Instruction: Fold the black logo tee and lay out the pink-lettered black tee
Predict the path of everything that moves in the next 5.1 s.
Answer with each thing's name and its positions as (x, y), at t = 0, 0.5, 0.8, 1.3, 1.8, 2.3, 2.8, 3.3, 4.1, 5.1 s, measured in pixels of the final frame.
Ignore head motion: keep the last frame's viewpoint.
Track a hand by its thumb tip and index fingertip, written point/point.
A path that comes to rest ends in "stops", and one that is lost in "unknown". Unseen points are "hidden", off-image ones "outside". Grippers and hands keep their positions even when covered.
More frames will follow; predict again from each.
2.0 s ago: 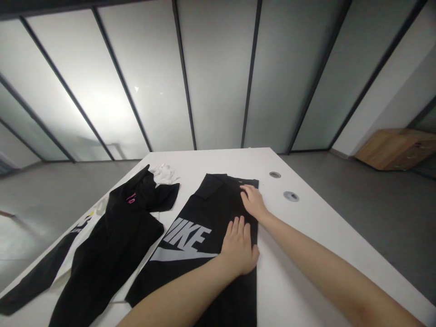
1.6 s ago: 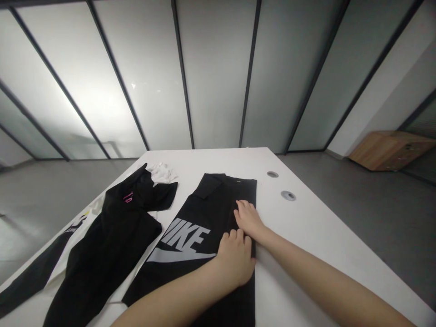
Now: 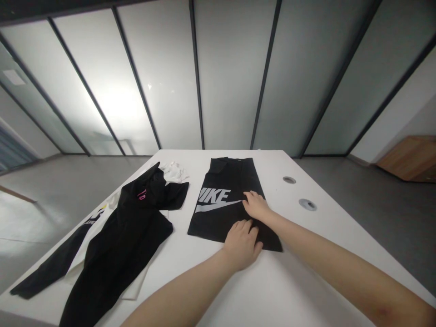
black Nike logo T-shirt: (232, 198) (228, 186) (230, 183) (230, 183) (234, 191) (239, 206) (241, 213) (244, 243) (251, 237) (254, 240)
left hand: (262, 243)/(257, 232) (257, 239)/(255, 233) (226, 207)/(225, 207) (202, 199)/(205, 197) (201, 197)/(204, 195) (204, 201)/(208, 197) (203, 205)/(210, 199) (207, 203)/(209, 200) (204, 202)/(204, 195) (207, 192)/(207, 190)
right hand: (244, 199)/(244, 193) (241, 188)/(242, 182) (243, 185)/(245, 187) (242, 197)/(243, 188) (233, 234)/(231, 222) (235, 250)/(232, 245) (240, 241)/(237, 230) (246, 235)/(245, 234) (245, 240)/(241, 228) outside/(222, 320)

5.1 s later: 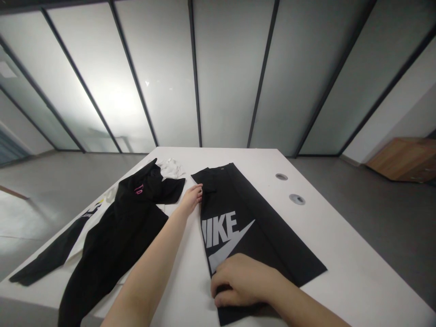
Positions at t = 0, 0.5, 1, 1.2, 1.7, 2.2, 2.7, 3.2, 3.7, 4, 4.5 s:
black Nike logo T-shirt: (245, 230) (246, 229) (243, 229) (243, 229) (239, 227) (224, 217) (226, 214) (226, 212) (226, 211) (225, 205) (224, 201)
left hand: (202, 187)/(203, 185) (198, 184)/(200, 183) (191, 181)/(194, 179) (188, 182)/(194, 180) (185, 178)/(188, 176) (176, 172)/(170, 168) (201, 194)/(202, 188) (205, 195)/(203, 188) (216, 200)/(205, 190) (214, 194)/(205, 185) (213, 191)/(208, 181)
right hand: (216, 310)/(213, 300) (227, 317)/(232, 303) (237, 294)/(225, 300) (233, 310)/(234, 300) (245, 297)/(231, 302) (237, 246)/(250, 251) (249, 232)/(250, 228) (261, 228)/(256, 223) (240, 238)/(236, 218) (236, 231)/(237, 214) (231, 238)/(235, 218)

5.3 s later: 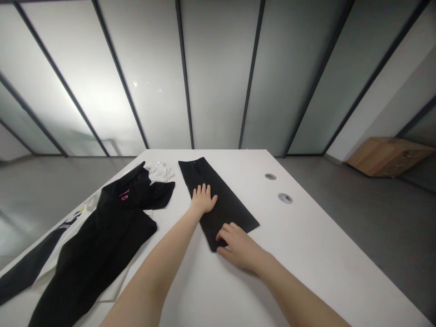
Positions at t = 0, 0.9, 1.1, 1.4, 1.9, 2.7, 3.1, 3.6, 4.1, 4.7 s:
black Nike logo T-shirt: (215, 202) (217, 201) (217, 201) (217, 201) (217, 200) (215, 197) (219, 208) (219, 249) (223, 250) (223, 254)
left hand: (216, 195)/(208, 186) (218, 199)/(216, 187) (218, 199)/(216, 187) (218, 197)/(213, 186) (216, 195)/(212, 188) (219, 198)/(214, 188) (224, 212)/(226, 199) (222, 268)/(236, 244) (213, 266)/(225, 241) (225, 237)/(228, 228)
right hand: (220, 248)/(217, 244) (209, 273)/(196, 250) (208, 267)/(196, 253) (204, 262)/(196, 241) (206, 268)/(196, 245) (225, 230)/(221, 228) (214, 264)/(207, 262) (230, 219)/(222, 219) (233, 222)/(234, 215) (235, 220)/(234, 209)

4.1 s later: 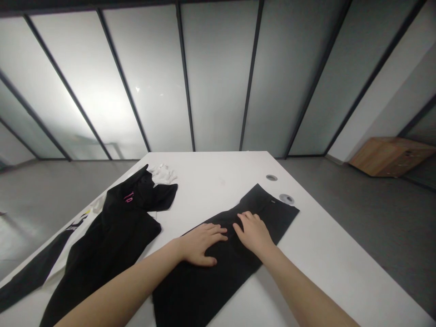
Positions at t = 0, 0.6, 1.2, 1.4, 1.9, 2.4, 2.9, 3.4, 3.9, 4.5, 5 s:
black Nike logo T-shirt: (226, 250) (227, 255) (226, 266) (225, 266) (226, 268) (228, 269) (227, 266) (212, 237) (203, 210) (205, 205) (208, 197)
left hand: (217, 266)/(229, 241) (229, 237)/(232, 229) (227, 256)/(231, 238) (225, 259)/(231, 241) (226, 259)/(231, 241) (229, 265)/(236, 246) (234, 274)/(245, 252) (226, 224)/(230, 212) (205, 190)/(201, 184) (204, 187)/(200, 187) (212, 189)/(209, 185)
right hand: (236, 223)/(236, 216) (237, 221)/(236, 210) (239, 221)/(242, 209) (252, 213)/(258, 204) (250, 213)/(254, 203) (257, 210)/(266, 203) (243, 212)/(244, 202) (232, 232)/(245, 243) (230, 239)/(243, 248) (223, 250)/(214, 246) (228, 241)/(219, 227)

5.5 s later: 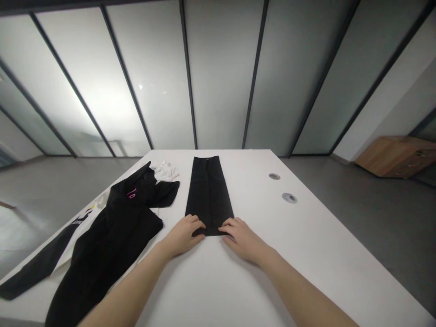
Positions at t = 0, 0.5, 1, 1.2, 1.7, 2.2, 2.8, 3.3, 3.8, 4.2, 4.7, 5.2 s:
black Nike logo T-shirt: (208, 194) (208, 198) (207, 199) (207, 199) (208, 201) (208, 208) (210, 210) (211, 219) (214, 247) (210, 260) (213, 271) (217, 275)
left hand: (203, 235)/(205, 231) (206, 242)/(210, 236) (205, 240)/(210, 237) (205, 242)/(210, 239) (208, 238)/(208, 236) (211, 247)/(209, 245) (213, 245)/(217, 222) (215, 245)/(218, 223) (207, 223)/(209, 215) (199, 217)/(204, 217) (196, 215)/(201, 217) (199, 220)/(201, 215)
right hand: (224, 237)/(217, 231) (226, 237)/(218, 235) (226, 239)/(218, 235) (224, 239)/(218, 237) (225, 236)/(218, 235) (223, 243)/(215, 240) (227, 245)/(218, 232) (226, 242)/(219, 239) (228, 235)/(222, 224) (226, 229)/(219, 224) (228, 226)/(223, 232) (229, 230)/(224, 230)

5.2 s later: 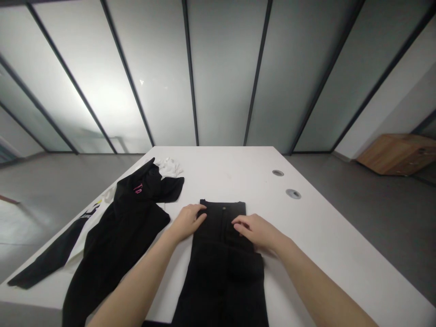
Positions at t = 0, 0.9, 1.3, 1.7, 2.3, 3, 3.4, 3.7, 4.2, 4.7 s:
left hand: (205, 215)/(207, 210) (205, 217)/(209, 216) (205, 213)/(204, 203) (204, 206)/(207, 209) (204, 204)/(209, 207) (200, 198)/(201, 207) (206, 209)/(206, 209) (207, 220)/(211, 221) (202, 215)/(206, 212) (207, 210)/(213, 210)
right hand: (236, 224)/(230, 224) (247, 214)/(242, 207) (247, 218)/(250, 216) (243, 214)/(244, 217) (242, 205)/(236, 210) (244, 203)/(242, 211) (241, 209)/(245, 201) (242, 223)/(239, 218) (242, 224)/(238, 217) (241, 210)/(236, 210)

